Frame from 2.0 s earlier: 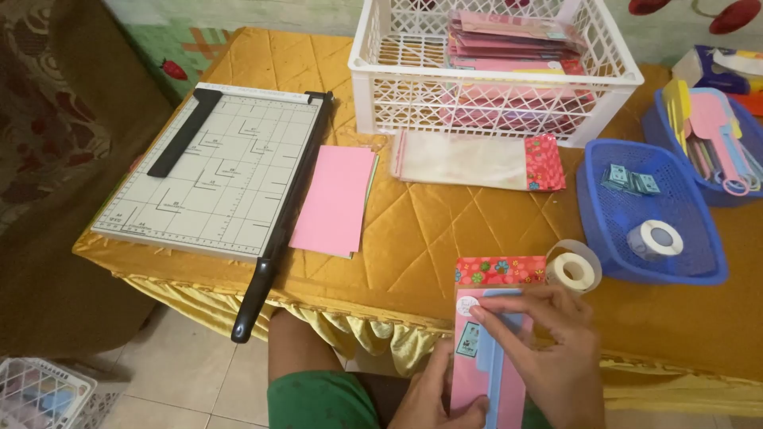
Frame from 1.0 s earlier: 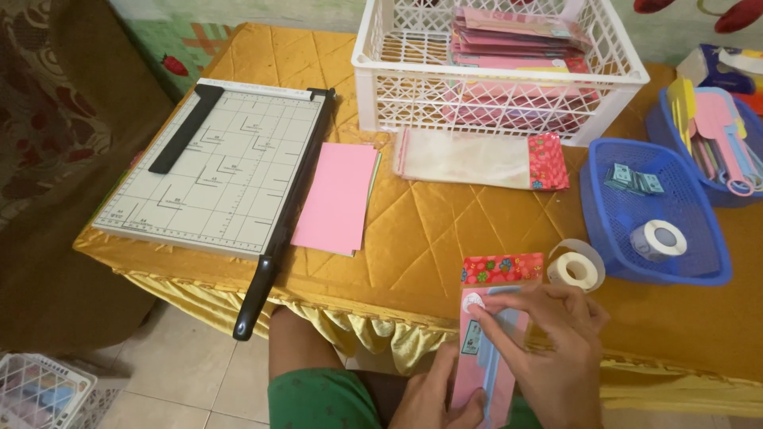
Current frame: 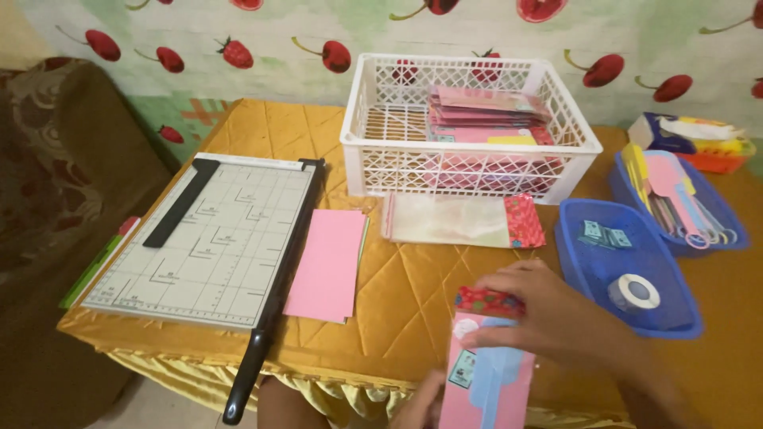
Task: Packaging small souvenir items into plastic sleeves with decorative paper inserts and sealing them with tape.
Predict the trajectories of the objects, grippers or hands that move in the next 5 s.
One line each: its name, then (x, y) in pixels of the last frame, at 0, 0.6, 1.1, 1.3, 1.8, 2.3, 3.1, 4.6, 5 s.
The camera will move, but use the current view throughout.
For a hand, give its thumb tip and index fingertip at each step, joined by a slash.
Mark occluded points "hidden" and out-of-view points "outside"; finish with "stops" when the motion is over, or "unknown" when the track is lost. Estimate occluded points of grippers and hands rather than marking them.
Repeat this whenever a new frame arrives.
pink packet with blue souvenir: (489, 369) (466, 333) (470, 335) (472, 335) (453, 321) (454, 335) (466, 296) (516, 217) (525, 156)
left hand: (447, 388)/(462, 393) (444, 383)/(449, 345) (455, 393)/(452, 346) (460, 390)/(456, 346) (446, 371)/(440, 323) (425, 266)/(433, 273) (438, 317)/(442, 295) (411, 223)/(408, 196) (457, 197)/(469, 184)
right hand: (464, 345)/(465, 316) (435, 302)/(483, 281) (440, 279)/(497, 278) (437, 291)/(506, 270) (509, 243)/(500, 213) (474, 308)/(467, 286) (473, 316)/(473, 304) (551, 236)/(535, 220) (569, 184)/(545, 169)

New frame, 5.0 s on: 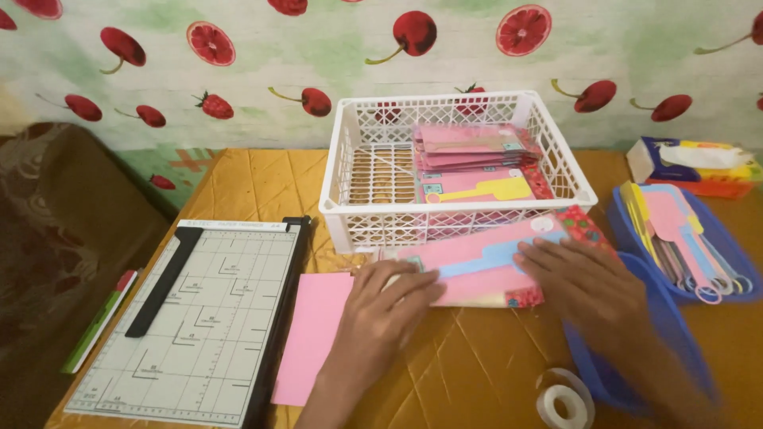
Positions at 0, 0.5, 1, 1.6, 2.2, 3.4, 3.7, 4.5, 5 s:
pink packet with blue souvenir: (495, 259) (486, 176) (483, 183) (488, 184) (484, 188) stops
left hand: (430, 293)/(439, 284) (445, 178)/(452, 178) (444, 182)/(449, 182) (453, 202)/(452, 191) (451, 205)/(454, 192) (434, 410)/(448, 395) (436, 427)/(439, 416) (418, 293)/(423, 284) (424, 301)/(428, 301)
right hand: (545, 283)/(520, 263) (526, 186)/(520, 176) (521, 187)/(513, 182) (513, 204)/(509, 188) (512, 205)/(504, 188) unknown

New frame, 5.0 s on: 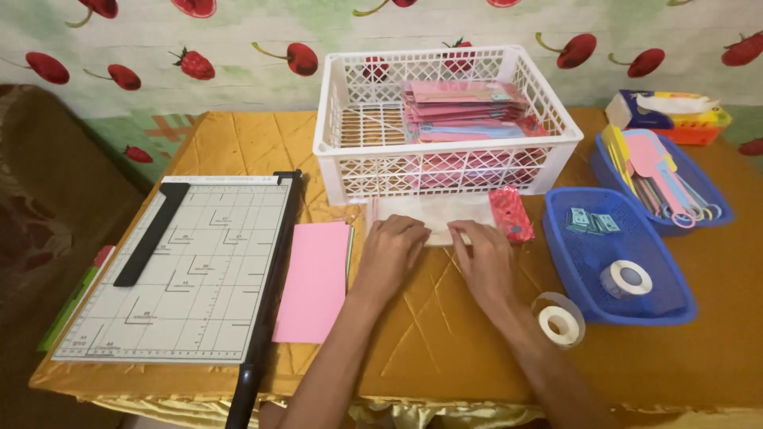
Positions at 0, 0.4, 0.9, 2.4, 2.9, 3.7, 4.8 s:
clear sleeve with red floral header: (448, 217) (449, 218) (442, 234) (497, 313) (517, 404) outside (426, 419)
left hand: (423, 239)/(427, 239) (431, 242)/(434, 238) (420, 224)/(416, 208) (465, 427)/(464, 403) outside outside (412, 398)/(432, 376)
right hand: (452, 234)/(449, 229) (452, 230)/(437, 231) (466, 221)/(453, 215) (505, 322)/(502, 311) (528, 428)/(520, 403) outside outside

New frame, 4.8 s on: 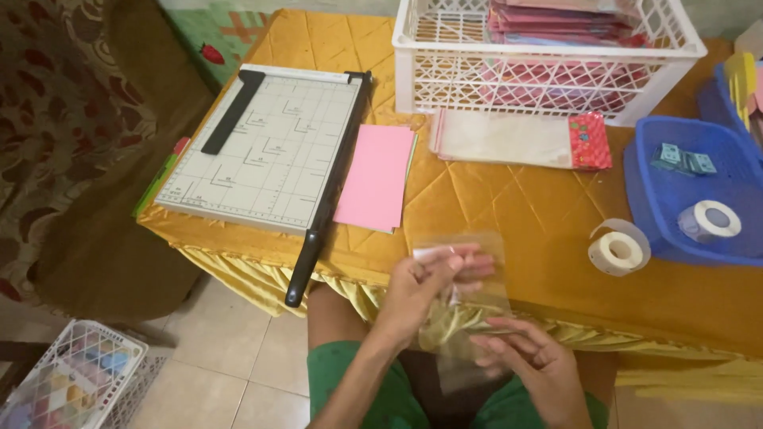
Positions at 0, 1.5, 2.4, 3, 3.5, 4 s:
clear sleeve with red floral header: (463, 304) (380, 285) (364, 275) (432, 226) (452, 223) (463, 235)
pink paper sheet: (376, 176) (376, 176) (451, 182) (610, 329) (582, 339) (544, 353)
left hand: (464, 262)/(483, 252) (395, 286)/(403, 273) (374, 283)/(375, 259) (437, 214)/(439, 213) (463, 227)/(456, 207) (469, 226)/(436, 171)
right hand: (494, 345)/(486, 325) (410, 196)/(413, 198) (479, 223)/(479, 222) (640, 369)/(629, 361) (612, 361)/(610, 363) (598, 366)/(591, 370)

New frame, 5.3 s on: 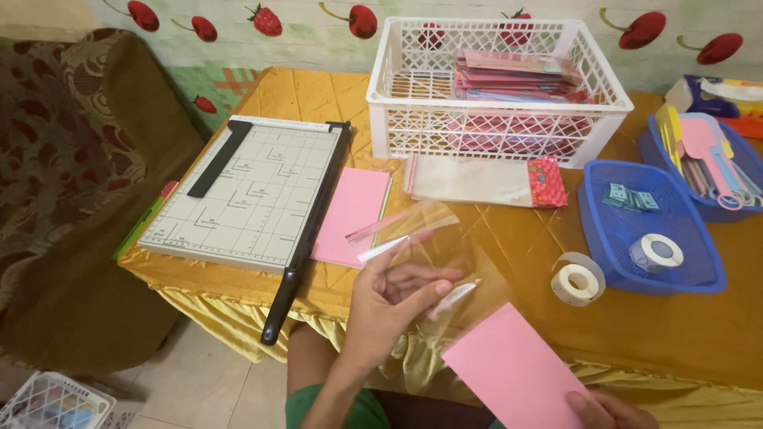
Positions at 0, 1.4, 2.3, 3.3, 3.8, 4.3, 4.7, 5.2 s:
clear sleeve with red floral header: (436, 274) (447, 267) (453, 278) (452, 276) (448, 278) (451, 289) (459, 302) (460, 300)
pink paper sheet: (525, 379) (530, 374) (531, 377) hidden hidden (529, 401) (533, 405) (533, 392)
left hand: (448, 288)/(436, 233) (454, 283)/(437, 221) (460, 299)/(454, 237) (475, 324)/(457, 227) (465, 316)/(476, 304) (469, 329)/(477, 322) (469, 348)/(478, 341) (473, 352)/(486, 270)

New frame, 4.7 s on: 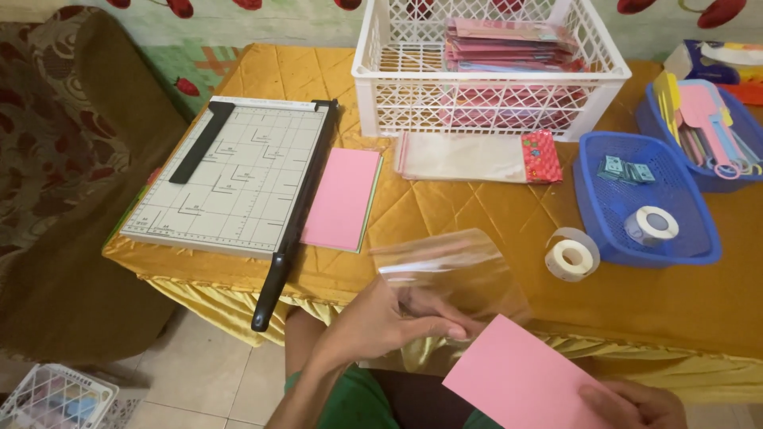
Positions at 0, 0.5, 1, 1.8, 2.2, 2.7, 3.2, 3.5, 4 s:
clear sleeve with red floral header: (451, 286) (452, 284) (455, 270) (467, 286) (478, 295) (470, 284) (482, 278) (486, 274) (465, 286)
pink paper sheet: (528, 384) (528, 371) (532, 363) (509, 354) (499, 344) (491, 333) (497, 321) (498, 314) (490, 335)
left hand: (461, 332)/(471, 325) (465, 337)/(479, 252) (470, 326)/(477, 248) (470, 326)/(480, 268) (477, 338)/(484, 268) (471, 330)/(455, 311) (492, 354)/(491, 326) (495, 361)/(491, 329) (468, 295)/(471, 261)
right hand: (583, 386)/(577, 390) (580, 378)/(577, 404) (580, 387)/(570, 395) (549, 382)/(551, 382) (540, 378)/(540, 380) (523, 395)/(528, 378) (527, 386)/(530, 375) (525, 392)/(531, 366) (531, 388)/(533, 381)

